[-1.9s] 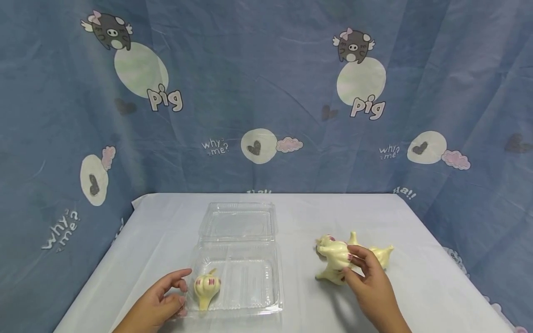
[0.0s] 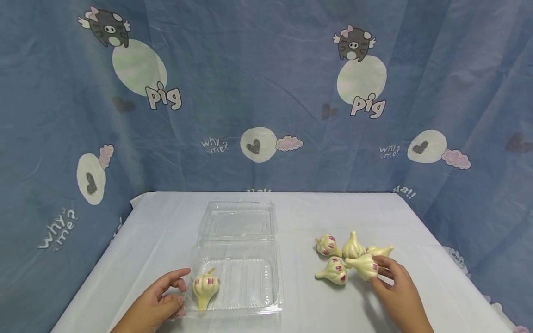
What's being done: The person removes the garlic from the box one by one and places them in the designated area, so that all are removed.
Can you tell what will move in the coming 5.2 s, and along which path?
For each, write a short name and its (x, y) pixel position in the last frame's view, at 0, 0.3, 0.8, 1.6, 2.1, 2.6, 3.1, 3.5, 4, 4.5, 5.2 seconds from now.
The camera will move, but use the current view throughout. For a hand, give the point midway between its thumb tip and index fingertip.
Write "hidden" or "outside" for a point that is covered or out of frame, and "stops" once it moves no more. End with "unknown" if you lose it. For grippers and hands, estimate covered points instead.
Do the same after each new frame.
right hand: (362, 265) (363, 266) (362, 269) (357, 271) (357, 269) (364, 263) (333, 269) (299, 278) (267, 286) (250, 289) (234, 288)

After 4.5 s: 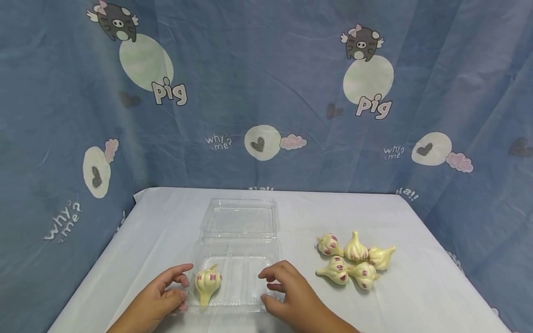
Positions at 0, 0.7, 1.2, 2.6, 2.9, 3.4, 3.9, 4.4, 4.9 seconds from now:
right hand: (252, 286) (236, 285) (223, 278) (193, 285) (194, 287) (198, 284) (198, 282) stops

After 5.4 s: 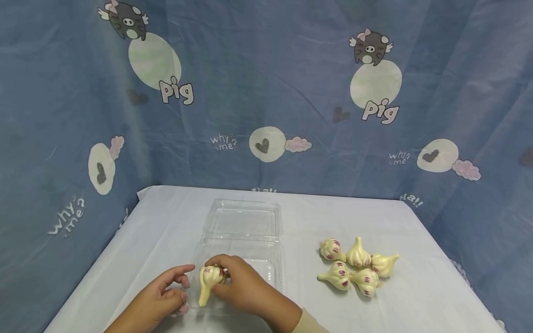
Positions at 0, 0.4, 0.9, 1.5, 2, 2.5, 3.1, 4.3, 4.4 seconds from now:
garlic bulb: (210, 278) (212, 277) (219, 275) (229, 272) (237, 272) (253, 268) (268, 267) (301, 264) (302, 264)
right hand: (203, 277) (204, 275) (209, 273) (219, 270) (228, 269) (244, 264) (259, 264) (291, 261) (293, 262)

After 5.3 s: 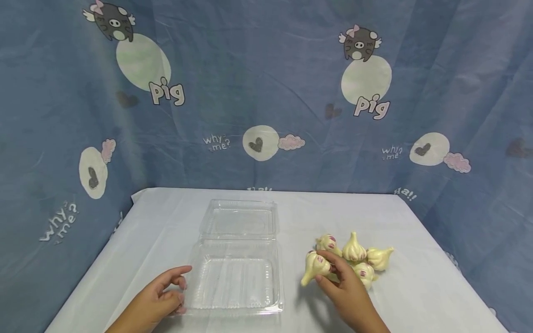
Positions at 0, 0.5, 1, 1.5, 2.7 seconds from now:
garlic bulb: (316, 265) (338, 264) (360, 268) (375, 270) hidden
right hand: (307, 262) (328, 260) (351, 261) (367, 263) unknown

